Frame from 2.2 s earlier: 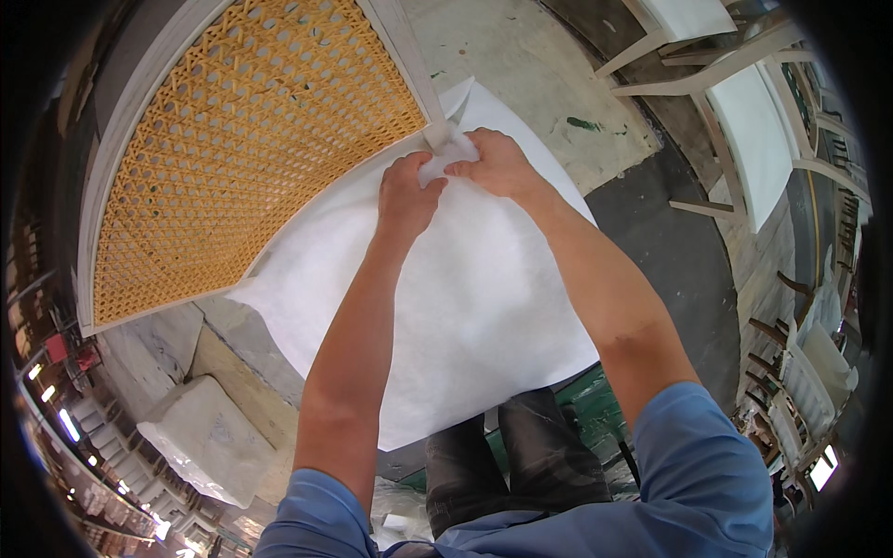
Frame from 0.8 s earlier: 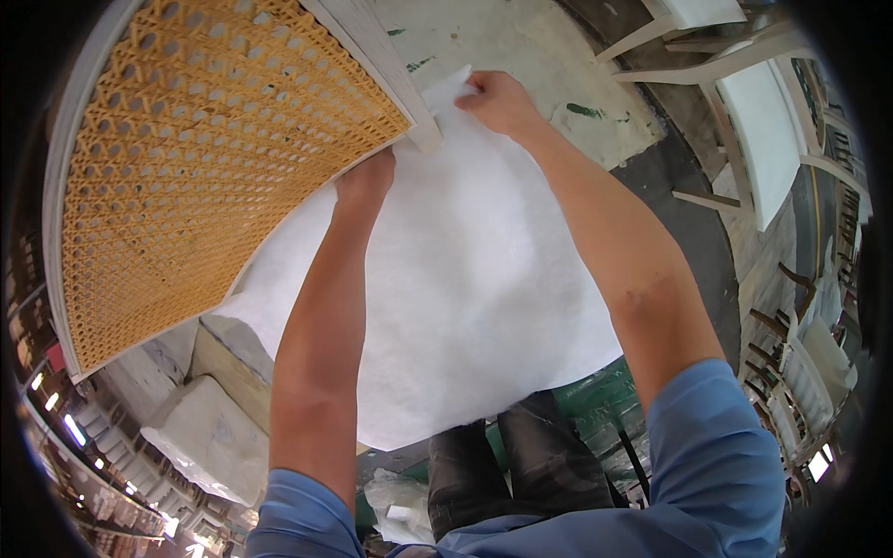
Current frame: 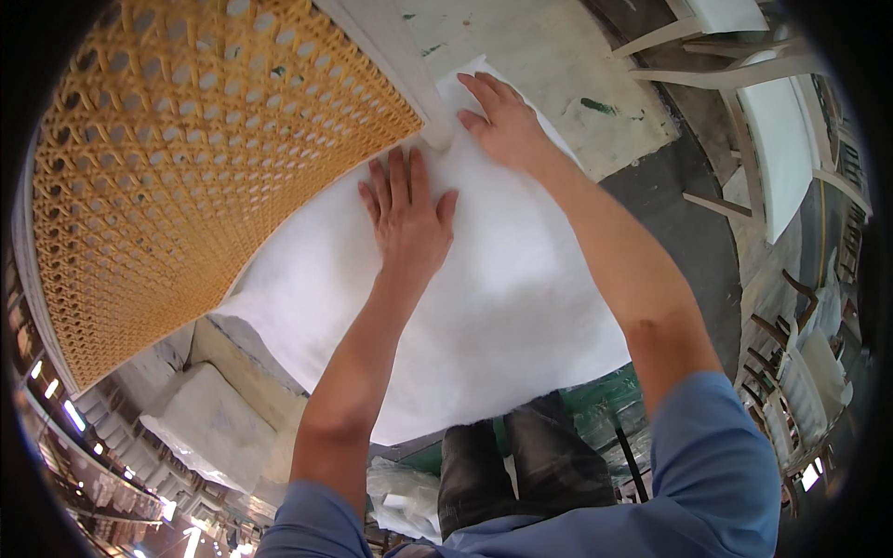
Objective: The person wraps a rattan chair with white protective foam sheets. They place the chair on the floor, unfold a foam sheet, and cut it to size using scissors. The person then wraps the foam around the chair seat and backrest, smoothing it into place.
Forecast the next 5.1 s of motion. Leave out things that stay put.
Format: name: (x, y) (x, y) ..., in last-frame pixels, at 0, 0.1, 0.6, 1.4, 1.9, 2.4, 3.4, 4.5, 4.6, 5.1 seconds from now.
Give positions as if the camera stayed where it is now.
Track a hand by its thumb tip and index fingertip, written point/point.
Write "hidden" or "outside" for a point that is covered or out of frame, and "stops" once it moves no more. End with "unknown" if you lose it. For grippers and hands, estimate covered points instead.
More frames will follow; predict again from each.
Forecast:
white foam padding sheet: (440, 286) (438, 292) (425, 300) (400, 315) (400, 314) (405, 316) (402, 314) (403, 317) (398, 315) (419, 307)
left hand: (449, 192)/(412, 152) (447, 179)/(402, 142) (443, 165)/(397, 134) (264, 300)/(257, 290) (262, 300)/(266, 296) (262, 314)/(257, 302) (256, 300)/(255, 290) (335, 323)/(305, 290) (325, 325)/(295, 296) (285, 289)/(257, 274)
right hand: (463, 109)/(464, 88) (452, 106)/(453, 94) (455, 74)/(458, 62) (267, 297)/(257, 274) (263, 293)/(266, 289) (276, 285)/(279, 273) (277, 267)/(288, 248) (263, 236)/(255, 212) (261, 246)/(255, 222) (272, 274)/(260, 251)

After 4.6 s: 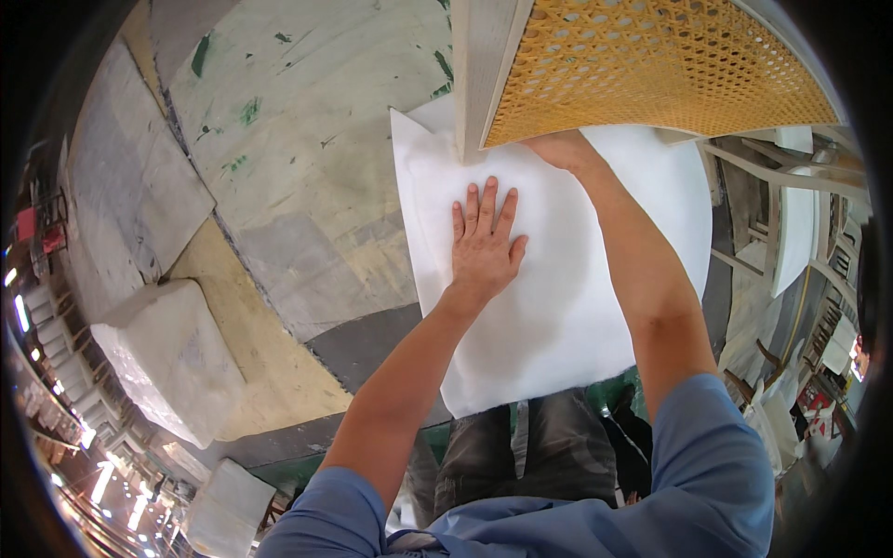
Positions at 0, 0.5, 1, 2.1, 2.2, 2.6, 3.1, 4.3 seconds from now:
white foam padding sheet: (550, 258) (566, 258) (582, 247) (559, 242) stops
left hand: (520, 233)/(509, 188) (484, 177)/(449, 148) (516, 285)/(501, 247) (523, 356)/(488, 339) (520, 360)/(485, 346) (570, 472)/(548, 465) (640, 501)/(644, 493) (715, 482)/(715, 477)
right hand: (500, 120)/(498, 96) (495, 154)/(490, 125) (557, 194)/(569, 158) (589, 360)/(585, 323) (586, 360)/(574, 320) (599, 348)/(581, 301) (560, 428)/(567, 394) (620, 525)/(613, 521)

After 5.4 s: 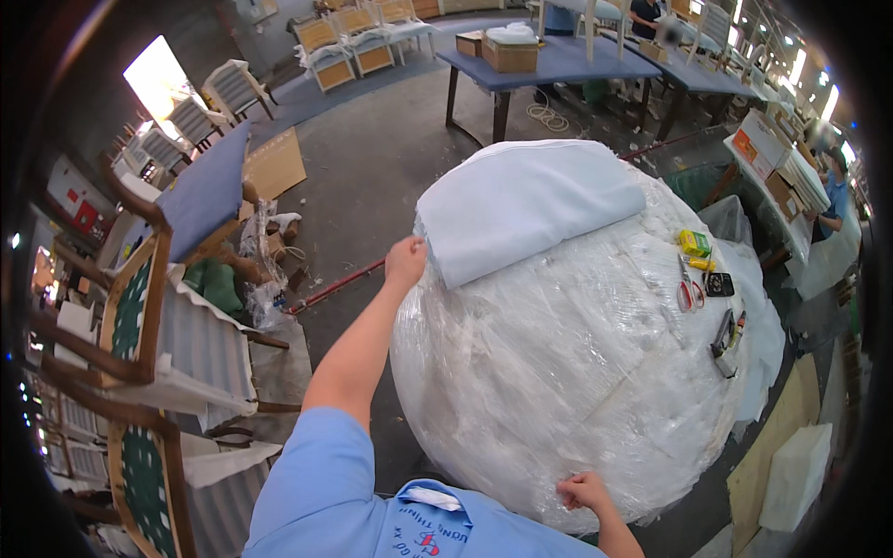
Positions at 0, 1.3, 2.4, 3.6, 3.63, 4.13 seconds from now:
single pale blue-white sheet: hidden hidden (575, 302) (666, 457) (674, 478) hidden
folded stack of pale sheets: (523, 206) (526, 225) (521, 200) (566, 184) (566, 188) (538, 206)
left hand: (426, 243)/(422, 238) (452, 187)/(455, 183) (495, 257)/(501, 230) (516, 168)/(524, 160) (515, 187)/(524, 180) (509, 298)/(524, 257)
right hand: (556, 484)/(558, 492) (556, 498)/(562, 505) (555, 345)/(555, 349) outside unknown

